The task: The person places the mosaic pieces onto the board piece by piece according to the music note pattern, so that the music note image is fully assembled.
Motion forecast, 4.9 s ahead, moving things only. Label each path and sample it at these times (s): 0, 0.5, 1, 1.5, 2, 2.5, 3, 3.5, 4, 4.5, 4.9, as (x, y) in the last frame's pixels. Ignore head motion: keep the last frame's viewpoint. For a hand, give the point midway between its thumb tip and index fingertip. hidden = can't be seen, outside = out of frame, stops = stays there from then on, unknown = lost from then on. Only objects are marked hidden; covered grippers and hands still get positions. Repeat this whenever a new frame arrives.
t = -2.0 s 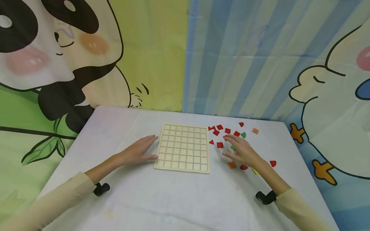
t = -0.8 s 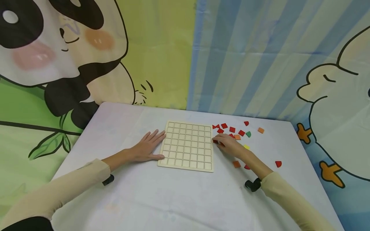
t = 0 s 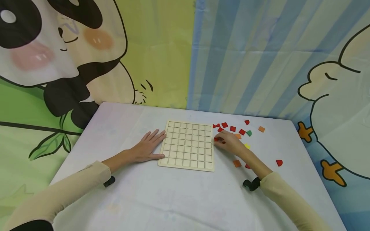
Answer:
red triangle tile: (216, 139) (212, 139) (208, 138) stops
right hand: (213, 143) (208, 142) (204, 141) (204, 141) (205, 140) (205, 141) (215, 130) (219, 125) stops

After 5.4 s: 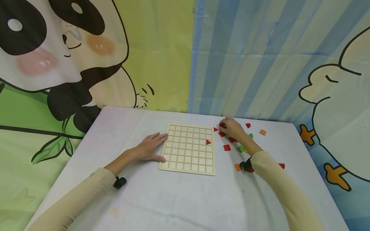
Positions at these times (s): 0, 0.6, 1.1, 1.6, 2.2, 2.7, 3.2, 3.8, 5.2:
red triangle tile: (221, 124) (205, 134) (202, 134) stops
right hand: (218, 127) (201, 137) (198, 137) (198, 136) (199, 137) (199, 135) (215, 127) (214, 129) (210, 128)

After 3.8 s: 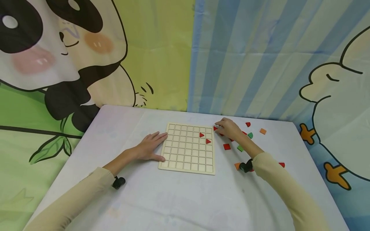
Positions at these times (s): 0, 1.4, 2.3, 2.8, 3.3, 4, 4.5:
red triangle tile: (215, 128) (214, 124) (197, 127) (195, 129) stops
right hand: (214, 128) (210, 127) (194, 130) (192, 130) (193, 130) (214, 123) (236, 129)

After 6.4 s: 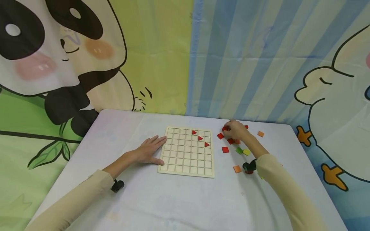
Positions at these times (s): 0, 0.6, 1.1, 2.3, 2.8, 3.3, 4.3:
red square tile: (225, 128) (198, 129) (190, 131) stops
right hand: (222, 130) (195, 131) (187, 132) (184, 131) (207, 133) (228, 142) (228, 143)

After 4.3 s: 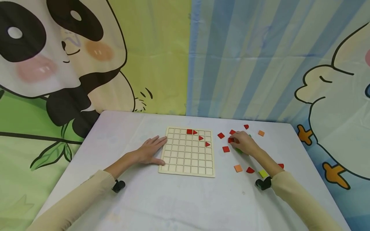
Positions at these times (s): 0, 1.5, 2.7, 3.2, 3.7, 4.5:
red square tile: (231, 140) (189, 136) stops
red square tile: (232, 132) (232, 132) hidden (233, 132) (232, 127) (197, 136)
right hand: (229, 142) (186, 139) (228, 131) (232, 134) (230, 129) (195, 138)

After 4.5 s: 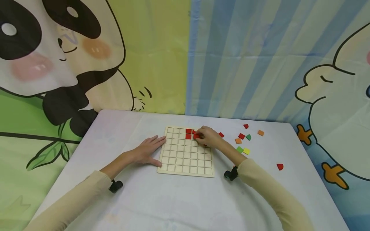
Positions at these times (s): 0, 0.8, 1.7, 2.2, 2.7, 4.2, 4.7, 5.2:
red square tile: (241, 136) (241, 136) (241, 136) (241, 136) (241, 135) (204, 138) (188, 141) (187, 142)
right hand: (195, 137) (192, 138) (214, 138) (240, 137) (241, 137) (202, 140) (186, 144) (184, 143)

